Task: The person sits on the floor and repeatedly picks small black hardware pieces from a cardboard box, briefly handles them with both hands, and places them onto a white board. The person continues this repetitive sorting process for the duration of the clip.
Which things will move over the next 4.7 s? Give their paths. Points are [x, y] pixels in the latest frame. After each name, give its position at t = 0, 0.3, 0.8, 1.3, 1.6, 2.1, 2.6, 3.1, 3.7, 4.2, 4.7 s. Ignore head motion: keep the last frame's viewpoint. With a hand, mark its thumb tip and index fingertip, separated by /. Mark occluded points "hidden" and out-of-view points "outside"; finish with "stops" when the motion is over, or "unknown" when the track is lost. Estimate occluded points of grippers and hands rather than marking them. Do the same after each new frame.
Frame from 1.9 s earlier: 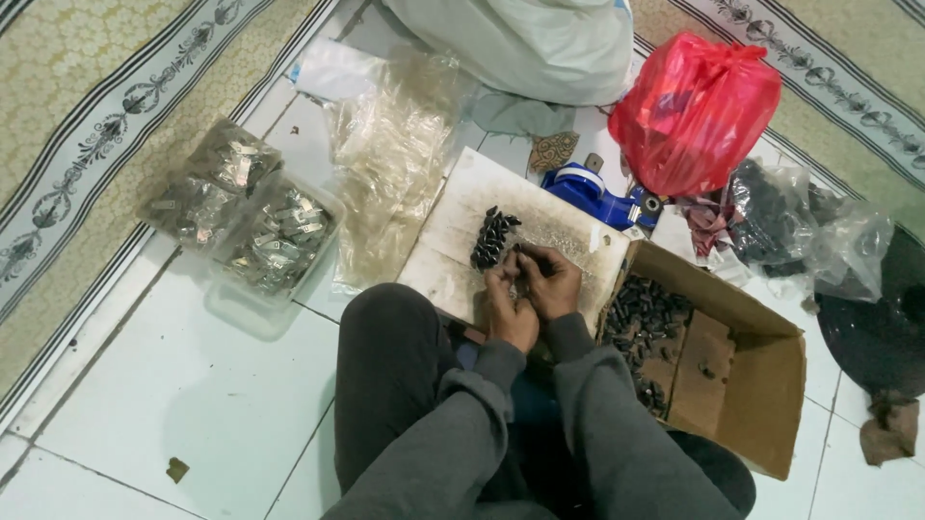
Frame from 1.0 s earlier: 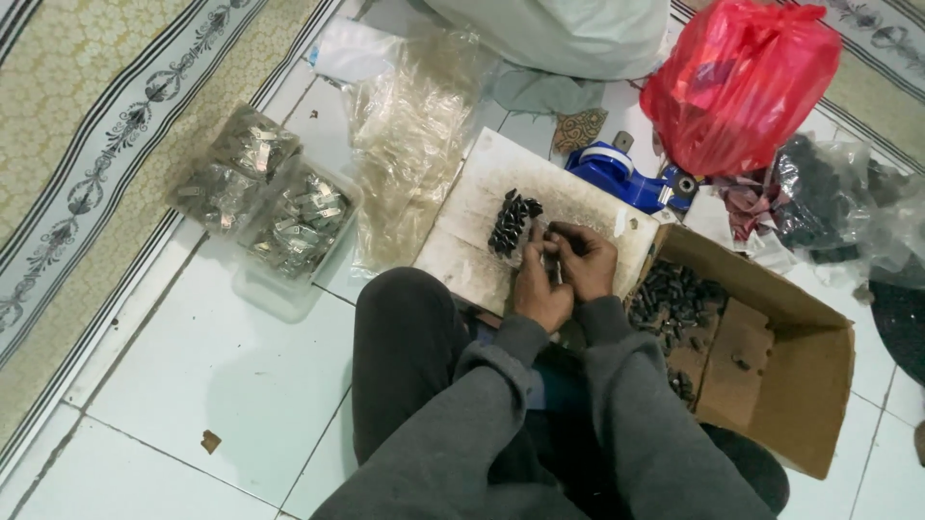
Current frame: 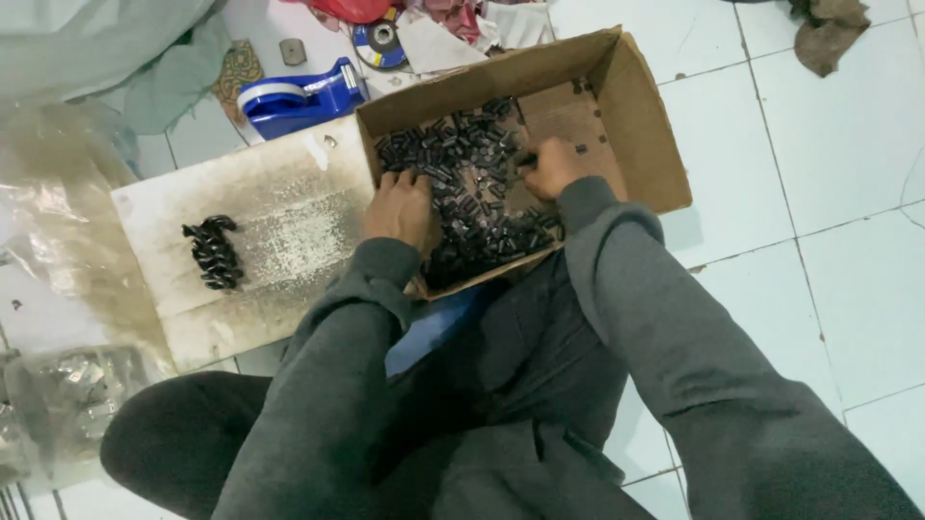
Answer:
small black hardware piece: hidden hidden hidden hidden [491, 185] [472, 204] [419, 219] [404, 222] [332, 239] [332, 242] [331, 260]
left hand: [424, 218]/[422, 184] [439, 206]/[442, 152] [448, 151]/[440, 157] [445, 231]/[436, 217] [441, 253]/[434, 243] [438, 234]/[436, 226] [388, 242]/[393, 239] [386, 228]/[396, 224] [317, 246]/[321, 239] [332, 245]/[334, 238] [330, 260]/[325, 255]
right hand: [521, 172]/[526, 161] [499, 176]/[504, 135] [484, 188]/[486, 157] [475, 191]/[490, 195] [485, 197]/[489, 189] [473, 206]/[475, 198] [428, 221]/[426, 210] [415, 207]/[417, 225] [336, 234]/[334, 222] [336, 244]/[332, 232] [345, 254]/[332, 251]

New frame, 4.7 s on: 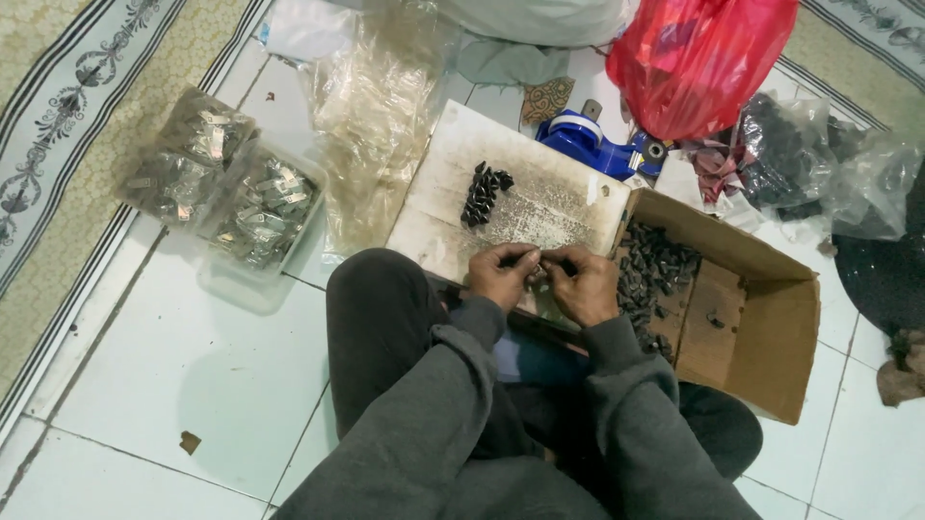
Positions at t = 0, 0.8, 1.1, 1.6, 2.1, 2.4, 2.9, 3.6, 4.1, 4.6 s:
small black hardware piece: [541, 257] [543, 256] [540, 253] [529, 227] [511, 203] [509, 202] [504, 198] hidden hidden hidden
left hand: [535, 256]/[530, 250] [538, 255]/[532, 249] [536, 250]/[533, 246] [530, 252]/[523, 225] [535, 246]/[509, 222] [533, 251]/[509, 223] [552, 261]/[533, 234] [591, 292]/[571, 265] [615, 287]/[607, 269] [615, 273]/[607, 271]
right hand: [554, 261]/[547, 252] [550, 261]/[549, 252] [545, 261]/[547, 252] [534, 232]/[537, 223] [515, 208]/[530, 214] [509, 208]/[526, 214] [537, 235]/[547, 224] [661, 284]/[666, 275] [628, 293]/[629, 282] [624, 306]/[626, 293]

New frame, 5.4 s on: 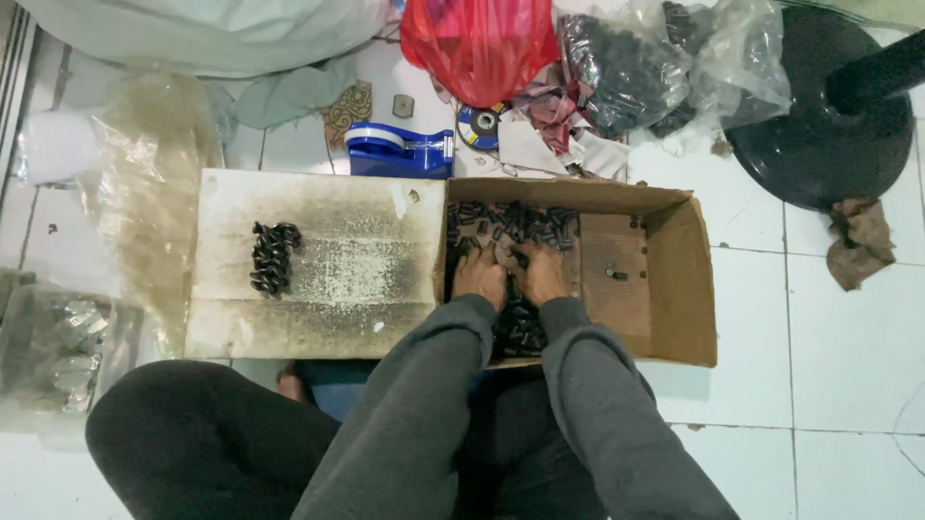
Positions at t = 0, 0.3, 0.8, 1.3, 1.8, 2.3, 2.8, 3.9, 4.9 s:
small black hardware piece: hidden hidden [532, 269] [511, 267] [510, 268] [471, 288] [429, 296] [379, 289] [370, 300]
left hand: [501, 273]/[494, 275] [502, 272]/[501, 274] [498, 268]/[493, 272] [500, 274]/[498, 272] [503, 262]/[500, 259] [464, 286]/[472, 283] [432, 300]/[434, 287] [374, 295]/[375, 283] [377, 291]/[380, 285]
right hand: [516, 265]/[516, 250] [522, 277]/[521, 266] [533, 276]/[535, 274] [516, 262]/[518, 258] [516, 277]/[523, 264] [484, 287]/[489, 280] [444, 291]/[448, 297] [411, 274]/[415, 265] [394, 291]/[382, 286]

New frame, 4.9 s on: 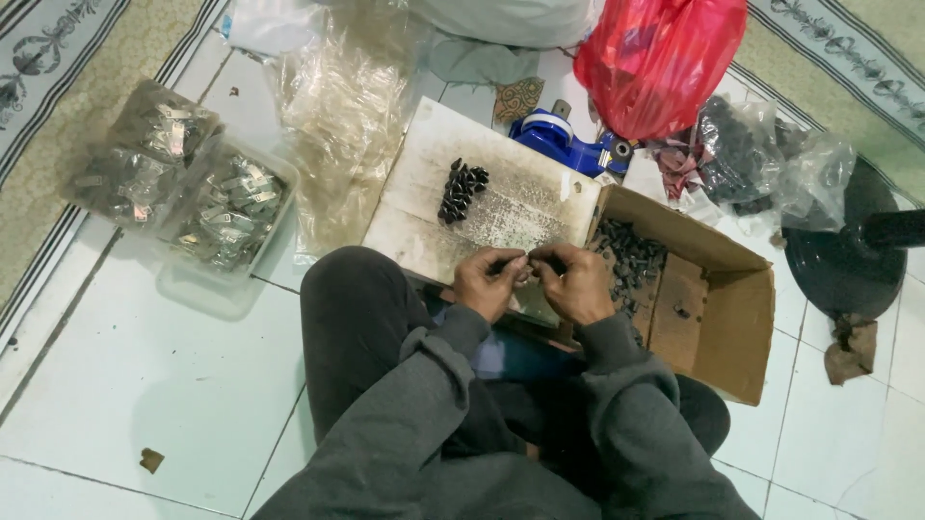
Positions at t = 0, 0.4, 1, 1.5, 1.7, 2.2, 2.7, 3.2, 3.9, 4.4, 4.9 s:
small black hardware piece: [529, 261] [518, 244] [486, 208] [479, 206] [479, 206] [480, 196] hidden hidden hidden hidden hidden
left hand: [519, 259]/[521, 255] [511, 251]/[512, 241] [488, 260]/[488, 224] [483, 263]/[483, 225] [485, 262]/[485, 226] [513, 270]/[519, 250] [552, 288]/[558, 272] [615, 288]/[611, 277] [615, 258]/[603, 257] [603, 277]/[608, 269] [605, 285]/[614, 275]
right hand: [541, 262]/[534, 254] [522, 251]/[526, 241] [492, 215]/[503, 209] [486, 210]/[497, 206] [484, 212]/[496, 207] [571, 246]/[580, 235] [649, 305]/[653, 299] [644, 286]/[646, 278] [621, 273]/[621, 272] [600, 293]/[599, 290] [608, 309]/[603, 309]

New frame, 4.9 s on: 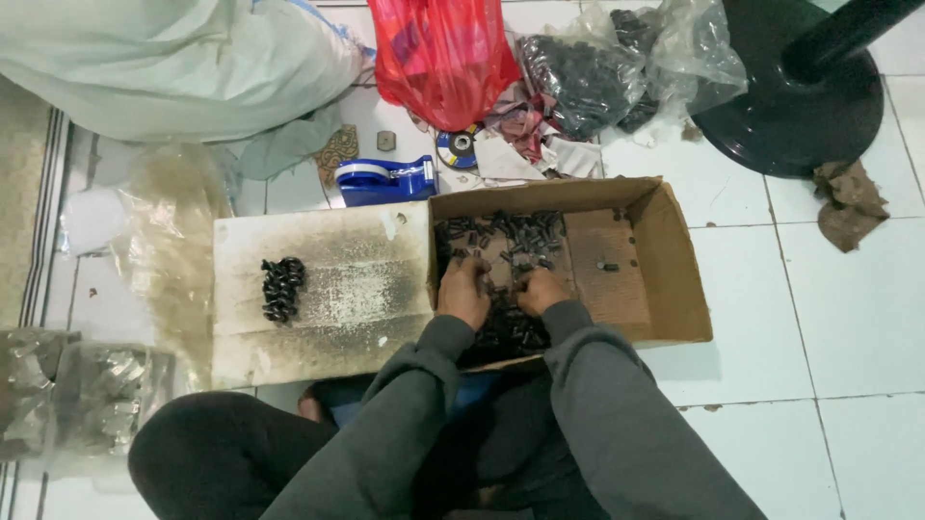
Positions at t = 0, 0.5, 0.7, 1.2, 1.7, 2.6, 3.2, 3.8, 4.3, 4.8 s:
small black hardware piece: [520, 283] [444, 299] [397, 320] [365, 327] [369, 325] [364, 324] [302, 311] [275, 298] [270, 299] [278, 296]
left hand: [477, 283]/[483, 268] [397, 299]/[401, 300] [380, 311]/[385, 308] [387, 314]/[386, 304] [386, 316]/[384, 307] [383, 316]/[378, 306] [332, 323]/[318, 300] [325, 333]/[315, 316] [337, 331]/[327, 316] [338, 330]/[325, 314]
right hand: [519, 292]/[520, 293] [458, 293]/[460, 284] [418, 312]/[422, 300] [401, 317]/[406, 307] [408, 313]/[413, 308] [403, 313]/[407, 305] [348, 296]/[351, 287] [326, 288]/[323, 281] stops

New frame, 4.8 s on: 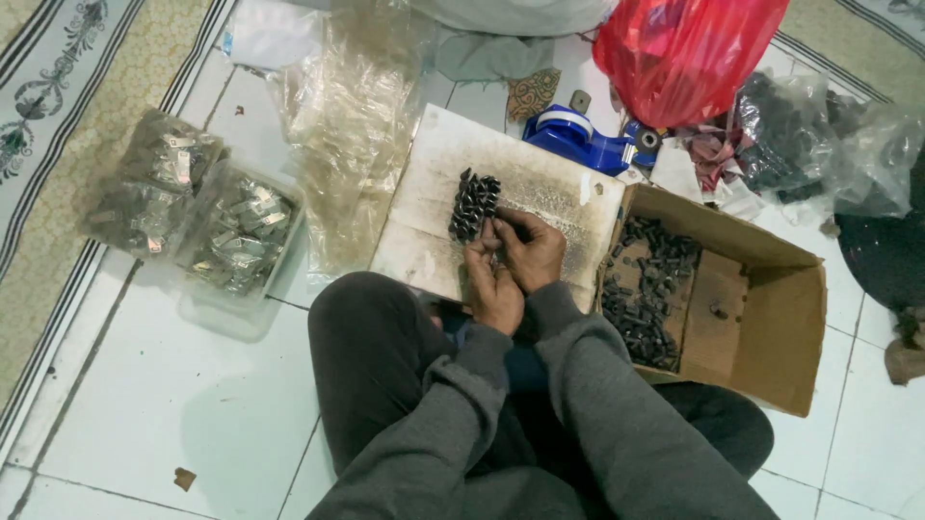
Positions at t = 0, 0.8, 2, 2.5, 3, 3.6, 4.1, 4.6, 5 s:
small black hardware piece: hidden hidden hidden hidden hidden [642, 301] [635, 308] [630, 298] [579, 291]
small black hardware piece: hidden hidden hidden hidden hidden [635, 296] [624, 277] [590, 288] [565, 286]
left hand: [497, 266]/[495, 247] [568, 287]/[566, 274] [600, 223]/[597, 217] [591, 249]/[582, 226] [629, 282]/[629, 280] [647, 306]/[639, 287] [629, 284]/[619, 275] [590, 278]/[591, 279] [560, 285]/[556, 271]
right hand: [499, 225]/[501, 213] [614, 271]/[615, 258] [640, 264]/[634, 254] [625, 264]/[626, 256] [640, 282]/[639, 275] [642, 308]/[643, 302] [647, 319]/[638, 294] [632, 309]/[634, 296] [587, 298]/[591, 287]

